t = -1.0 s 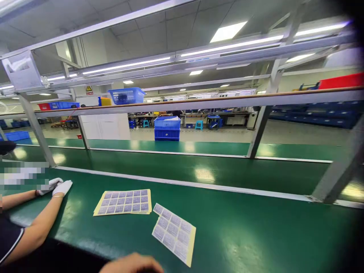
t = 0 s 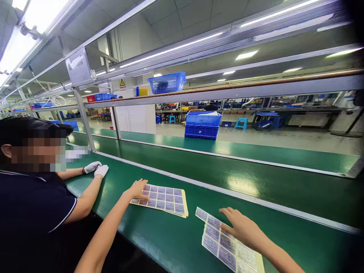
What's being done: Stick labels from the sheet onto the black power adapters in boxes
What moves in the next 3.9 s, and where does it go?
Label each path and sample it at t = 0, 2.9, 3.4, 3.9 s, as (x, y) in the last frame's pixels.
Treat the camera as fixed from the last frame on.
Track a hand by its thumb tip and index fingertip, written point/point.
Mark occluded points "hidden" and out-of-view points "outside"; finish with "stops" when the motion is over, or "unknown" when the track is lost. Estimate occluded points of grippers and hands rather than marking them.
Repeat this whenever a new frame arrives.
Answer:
stack of label sheets: (161, 199) (223, 215) stops
partly used label sheet: (227, 244) outside outside outside
right hand: (224, 225)/(220, 215) outside outside outside

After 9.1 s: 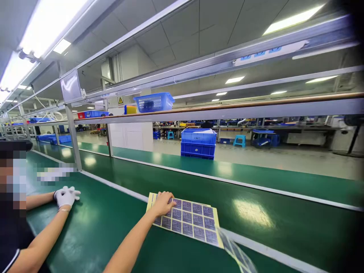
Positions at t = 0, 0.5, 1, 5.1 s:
stack of label sheets: (184, 218) (193, 207) (189, 207) (189, 207)
left hand: (176, 202)/(174, 201) (188, 191)/(185, 190) outside unknown

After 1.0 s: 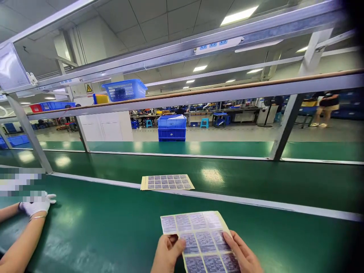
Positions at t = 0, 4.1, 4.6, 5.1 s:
partly used label sheet: (200, 243) hidden hidden (113, 241)
open cardboard box: hidden outside outside (219, 232)
right hand: (220, 229)/(217, 235) outside (346, 257)/(346, 263) (199, 238)/(202, 238)

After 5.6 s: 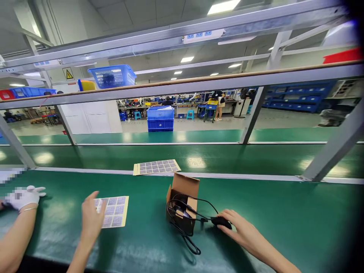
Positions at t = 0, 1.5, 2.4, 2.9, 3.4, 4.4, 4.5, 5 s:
partly used label sheet: (111, 212) (108, 218) (108, 218) (112, 213) (112, 207) (119, 209) stops
black power adapter with cable: (221, 222) (194, 174) (180, 200) (172, 199) (174, 200) stops
dark printed label: hidden hidden hidden hidden hidden (117, 214) (117, 215) (125, 205)
left hand: (107, 199)/(102, 193) (196, 187)/(190, 179) (163, 198)/(163, 199) (100, 212)/(99, 200) (104, 208)/(99, 202) (126, 211)/(125, 208) (125, 210)/(125, 207) (120, 210)/(124, 208)
right hand: (217, 223)/(217, 222) (193, 172)/(190, 175) (178, 196)/(178, 199) (175, 204)/(172, 201) (157, 193)/(156, 190) (124, 204)/(121, 205) (124, 204)/(121, 207) (122, 209)/(121, 211)

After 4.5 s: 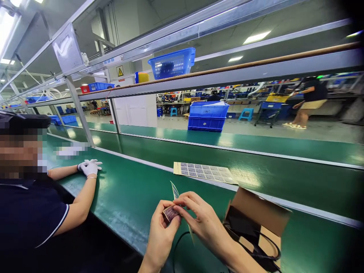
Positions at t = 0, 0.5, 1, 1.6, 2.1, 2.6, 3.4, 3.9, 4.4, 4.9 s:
partly used label sheet: (179, 209) (177, 210) (171, 203) stops
black power adapter with cable: (242, 226) (242, 226) (244, 225) (247, 224) (272, 237) (276, 241) (276, 241) (278, 241) (284, 243) (283, 246)
dark printed label: (170, 214) (179, 206) (230, 231) (329, 237) (288, 237) (286, 242) (283, 241) (282, 241) (286, 243) (284, 246)
left hand: (181, 213)/(178, 209) (174, 210)/(175, 208) (161, 199)/(156, 199) (242, 237)/(238, 224) (262, 249)/(263, 225) (266, 252)/(267, 229) (264, 251)/(268, 229) (265, 250)/(271, 229) (267, 250)/(277, 231) (264, 251)/(274, 232)
right hand: (178, 205)/(174, 206) (177, 210)/(174, 211) (238, 226)/(236, 231) (348, 239)/(339, 241) (297, 233)/(291, 243) (294, 237)/(290, 247) (290, 237)/(288, 247) (288, 237)/(287, 248) (275, 232)/(270, 228) (267, 247)/(265, 229)

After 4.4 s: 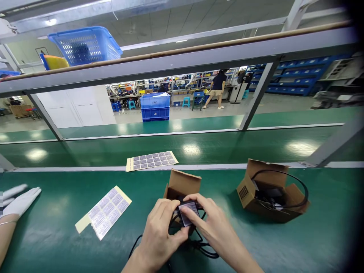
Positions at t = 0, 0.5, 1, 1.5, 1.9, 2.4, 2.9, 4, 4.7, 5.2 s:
partly used label sheet: (106, 212) (106, 212) (106, 212) (106, 212) (106, 212) (106, 212) (107, 258) hidden (185, 253) (185, 253)
open cardboard box: (182, 197) (182, 197) (182, 197) (182, 197) (184, 211) (173, 202) (114, 187) hidden outside outside
black power adapter with cable: (188, 213) (189, 215) (195, 185) (180, 202) (182, 204) (173, 202) (118, 182) hidden hidden hidden
dark printed label: (189, 213) (189, 215) (195, 185) (180, 202) (182, 204) (173, 202) (118, 182) hidden hidden hidden
open cardboard box: (271, 193) (271, 193) (271, 193) (271, 193) (271, 193) (271, 193) hidden (270, 191) (190, 198) (190, 198)
black power adapter with cable: (273, 194) (273, 194) (273, 194) (273, 194) (273, 194) hidden hidden (266, 191) (180, 196) (177, 187)
left hand: (181, 223)/(184, 205) (181, 224)/(183, 206) (161, 272)/(151, 233) unknown
right hand: (185, 205)/(185, 201) (182, 219)/(182, 203) (200, 184)/(193, 182) (183, 198)/(181, 195) (201, 188)/(192, 186) (175, 210)/(171, 195) (121, 185)/(120, 177) (286, 193)/(275, 185) (200, 197)/(195, 191) (201, 190)/(194, 188)

